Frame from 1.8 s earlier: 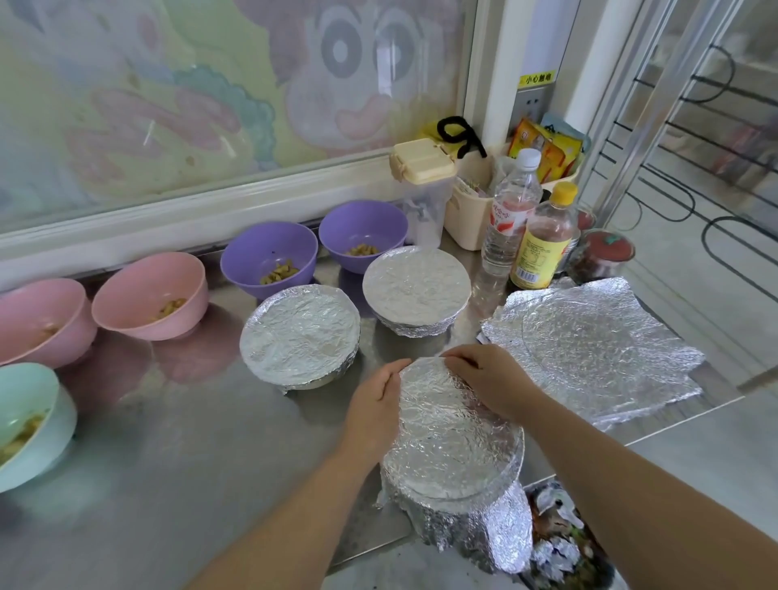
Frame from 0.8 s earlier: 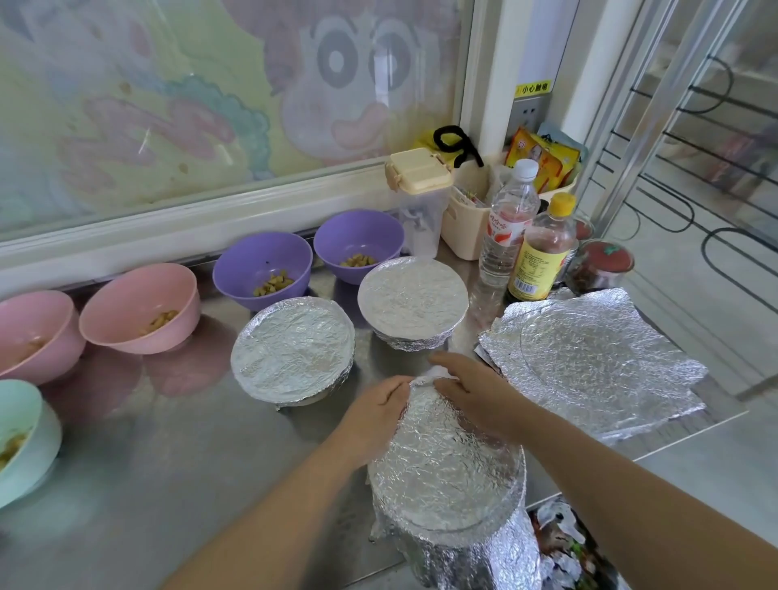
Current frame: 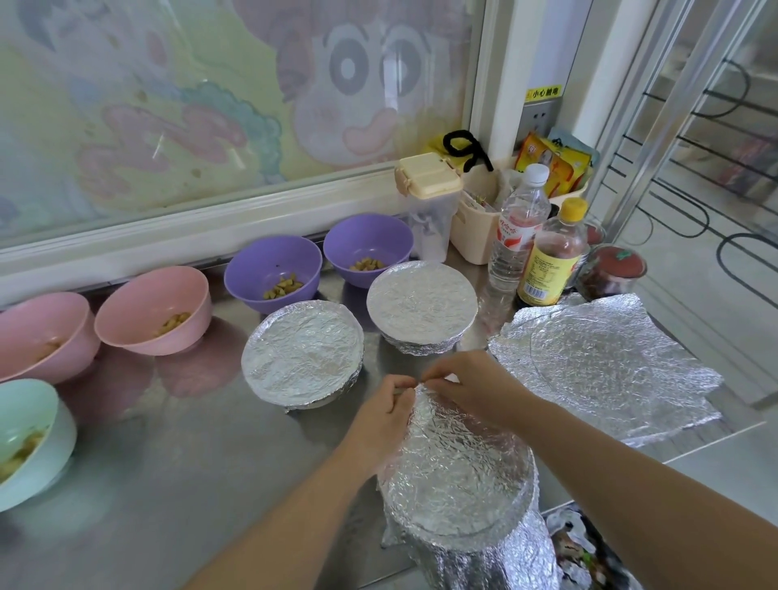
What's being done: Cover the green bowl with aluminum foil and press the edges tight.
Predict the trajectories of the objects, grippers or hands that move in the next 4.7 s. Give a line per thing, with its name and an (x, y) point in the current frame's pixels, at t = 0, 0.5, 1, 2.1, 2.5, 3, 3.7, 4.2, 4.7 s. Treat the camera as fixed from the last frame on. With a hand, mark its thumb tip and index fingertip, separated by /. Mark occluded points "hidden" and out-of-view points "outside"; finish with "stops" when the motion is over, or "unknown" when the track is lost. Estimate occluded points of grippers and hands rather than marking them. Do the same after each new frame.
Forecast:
foil-covered bowl: (459, 472) (461, 467) (461, 455) (462, 444) (459, 442) (462, 450) (470, 458) (468, 444) (470, 452)
left hand: (411, 390)/(420, 387) (404, 393)/(415, 385) (402, 391)/(416, 375) (389, 410)/(408, 399) (417, 376)/(426, 358) (411, 379)/(425, 371) (404, 391)/(419, 376) (402, 399)/(402, 368) (421, 380)/(433, 369)
right hand: (425, 386)/(421, 390) (438, 371)/(428, 363) (483, 386)/(475, 375) (467, 347)/(460, 332) (486, 373)/(479, 365) (477, 376)/(471, 376) (432, 383)/(425, 387) (488, 374)/(484, 363) (475, 374)/(470, 373)

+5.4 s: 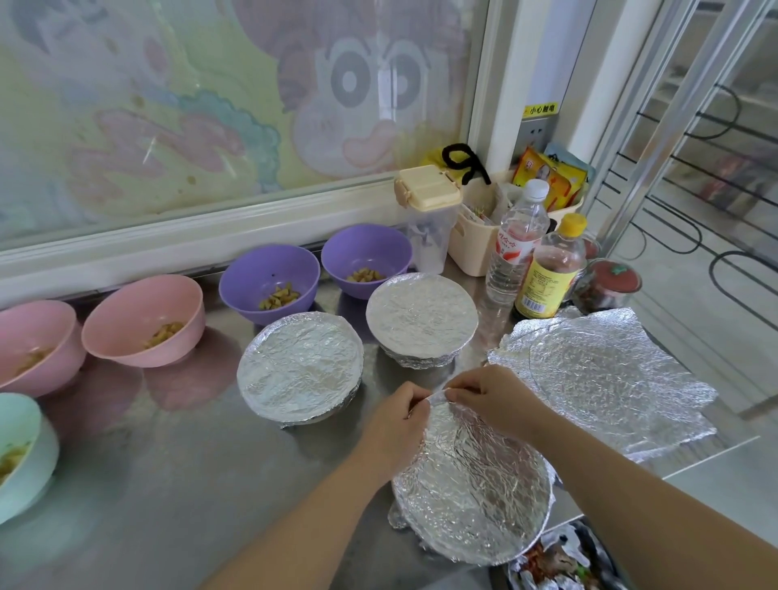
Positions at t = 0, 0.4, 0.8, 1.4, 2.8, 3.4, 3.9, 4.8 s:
foil-covered bowl: (472, 478) (474, 481) (476, 480) (475, 483) (462, 471) (453, 467) (458, 472) (450, 463)
left hand: (426, 402)/(434, 406) (427, 401)/(430, 424) (424, 398)/(432, 412) (420, 400)/(427, 422) (398, 404)/(405, 435) (397, 402)/(415, 395) (397, 403)/(415, 395) (399, 410)/(404, 391)
right hand: (447, 395)/(452, 409) (447, 396)/(446, 403) (446, 397)/(441, 399) (437, 401)/(435, 406) (431, 389)/(436, 405) (438, 390)/(431, 393) (418, 394)/(413, 397) (484, 428)/(479, 395)

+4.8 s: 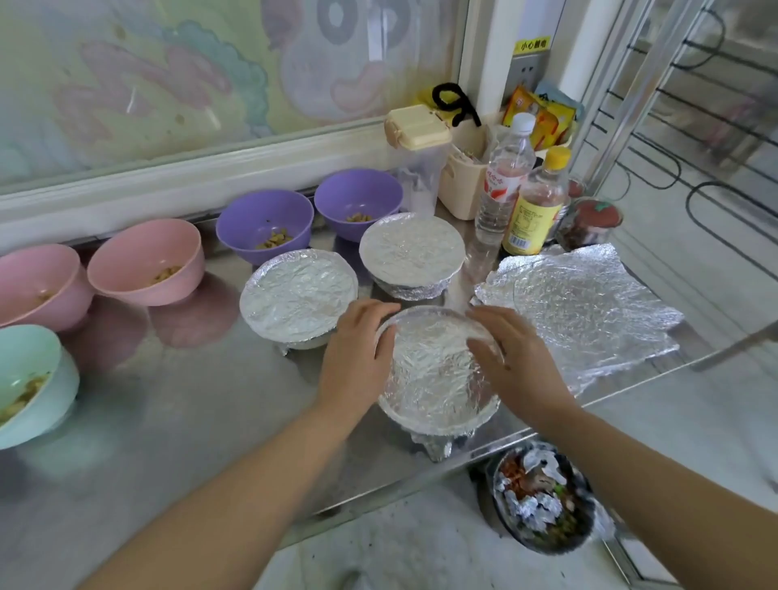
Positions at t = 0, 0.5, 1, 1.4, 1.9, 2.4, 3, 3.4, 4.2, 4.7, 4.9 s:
foil-covered bowl: (438, 372) (435, 369) (436, 367) (437, 368) (435, 368) (433, 362) (430, 358) (434, 354) (430, 358) (425, 360) (425, 362)
left hand: (391, 328)/(396, 312) (414, 446)/(412, 445) (430, 439)/(431, 439) (431, 441)/(436, 435) (425, 435)/(422, 440) (424, 424)/(433, 413) (387, 369)/(410, 368) (389, 356)/(413, 360) (378, 356)/(390, 355) (368, 347)/(361, 326) (359, 342)/(363, 326)
right hand: (468, 340)/(464, 314) (450, 439)/(438, 422) (439, 447)/(398, 400) (448, 434)/(398, 400) (434, 434)/(402, 398) (427, 425)/(396, 399) (422, 380)/(417, 320) (413, 335)/(447, 295) (416, 339)/(452, 300) (406, 344)/(428, 289) (408, 349)/(429, 299)

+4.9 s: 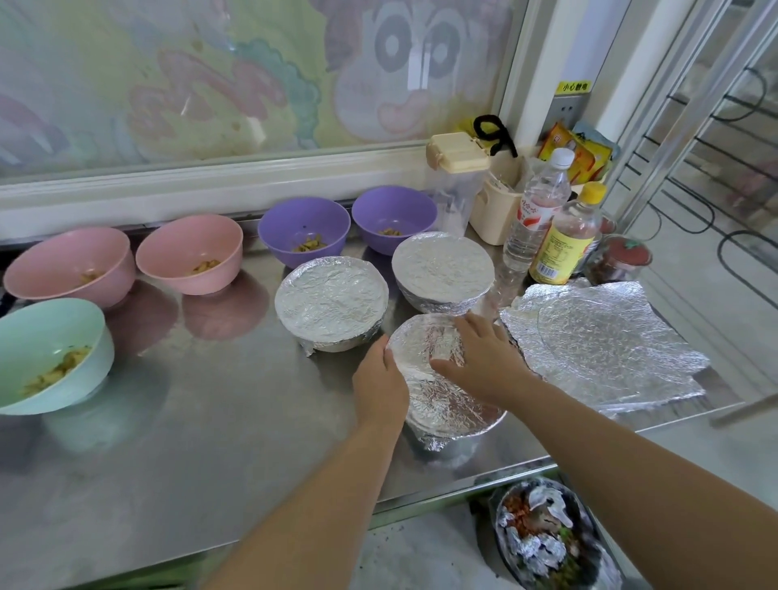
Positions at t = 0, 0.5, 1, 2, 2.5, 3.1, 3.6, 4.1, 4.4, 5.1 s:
foil-covered bowl: (446, 377) (452, 389) (454, 395) (461, 405) (451, 400) stops
left hand: (384, 350)/(388, 336) (385, 350)/(399, 346) (386, 349)/(402, 331) (394, 355)/(399, 334) (384, 443)/(394, 431) (419, 460)/(427, 460) (440, 464)/(424, 455) (423, 450)/(405, 443) (428, 453)/(402, 405) (420, 455)/(422, 415)
right hand: (431, 363)/(455, 317) (422, 329)/(412, 322) (427, 332)/(420, 333) (413, 341)/(409, 344) (399, 433)/(394, 343) stops

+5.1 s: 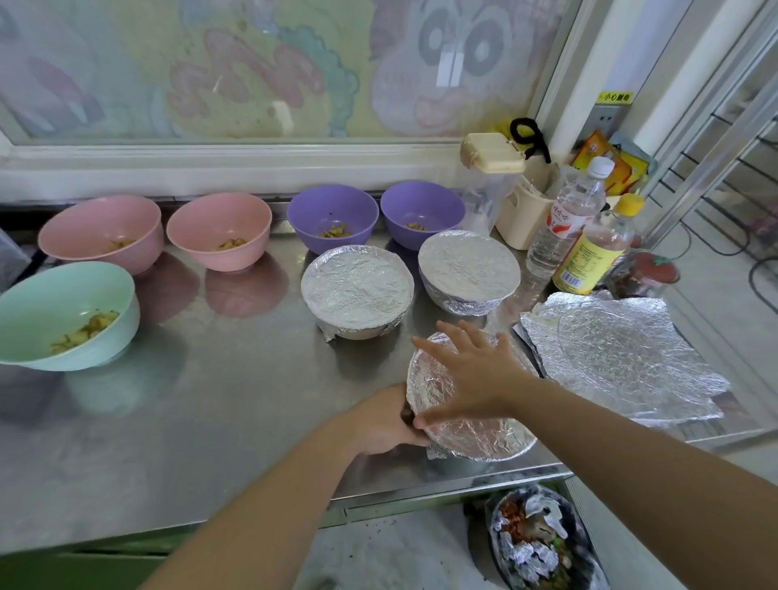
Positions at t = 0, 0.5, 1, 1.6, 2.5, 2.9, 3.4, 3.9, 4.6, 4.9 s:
left hand: (433, 449)/(437, 410) (415, 410)/(421, 405) (392, 390)/(430, 389) (362, 357)/(387, 359) (379, 364)/(392, 365) (433, 441)/(426, 429) (423, 434)/(419, 430) (418, 438)/(412, 442) (431, 457)/(422, 415) (427, 434)/(417, 388)
right hand: (415, 425)/(415, 335) (403, 390)/(447, 318) (401, 393)/(447, 323) (413, 390)/(460, 311) (414, 397)/(462, 314) (412, 417)/(450, 325) (409, 415)/(452, 325) (407, 417)/(451, 328) (405, 404)/(461, 327) (412, 377)/(486, 324)

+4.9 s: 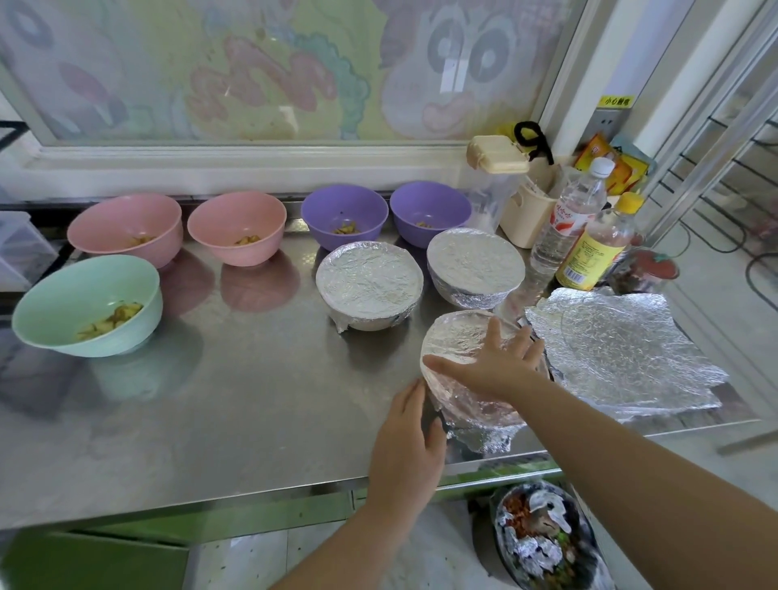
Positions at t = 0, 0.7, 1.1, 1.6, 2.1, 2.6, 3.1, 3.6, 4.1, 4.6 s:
left hand: (437, 418)/(427, 374) (429, 400)/(427, 397) (425, 408)/(425, 389) (448, 438)/(418, 391) (475, 433)/(446, 426) (445, 430)/(442, 433) (446, 431)/(444, 436) (434, 392)/(460, 384) (404, 362)/(430, 374) (398, 345)/(437, 364)
right hand: (424, 362)/(493, 316) (424, 390)/(457, 308) (419, 385)/(463, 308) (413, 371)/(469, 310) (412, 387)/(452, 311) (414, 390)/(451, 313) (411, 389)/(451, 313) (411, 391)/(452, 313) (409, 388)/(453, 314) (407, 379)/(459, 311)

